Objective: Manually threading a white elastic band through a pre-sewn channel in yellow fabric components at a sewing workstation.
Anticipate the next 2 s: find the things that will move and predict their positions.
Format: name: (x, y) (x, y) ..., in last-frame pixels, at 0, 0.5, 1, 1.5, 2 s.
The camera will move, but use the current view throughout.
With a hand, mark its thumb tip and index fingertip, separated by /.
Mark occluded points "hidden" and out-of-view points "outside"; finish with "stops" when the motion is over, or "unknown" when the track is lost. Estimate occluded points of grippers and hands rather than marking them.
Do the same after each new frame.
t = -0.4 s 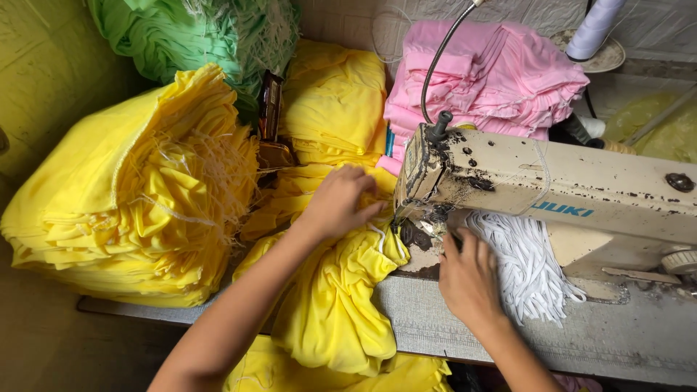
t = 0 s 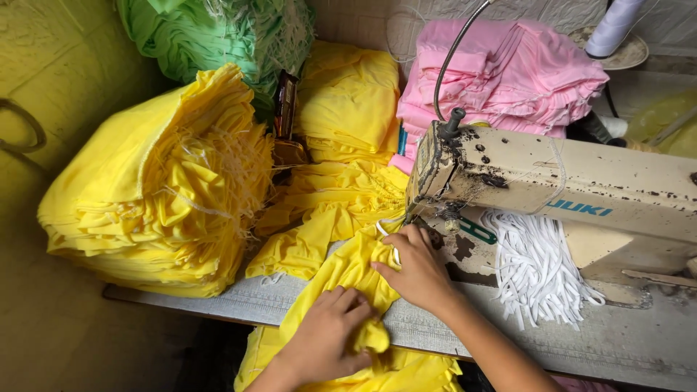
yellow fabric piece: (343, 289) (355, 305) (366, 307) (365, 279) (374, 294)
white elastic band: (390, 244) (396, 248) (403, 253) (412, 267) (405, 270)
left hand: (368, 357)/(374, 319) (380, 274)/(395, 256) (398, 303)/(366, 289) (425, 364)/(390, 346) (396, 376)/(398, 322)
right hand: (375, 267)/(387, 250) (345, 391)/(357, 375) (386, 378)/(395, 369) (433, 383)/(438, 382) outside

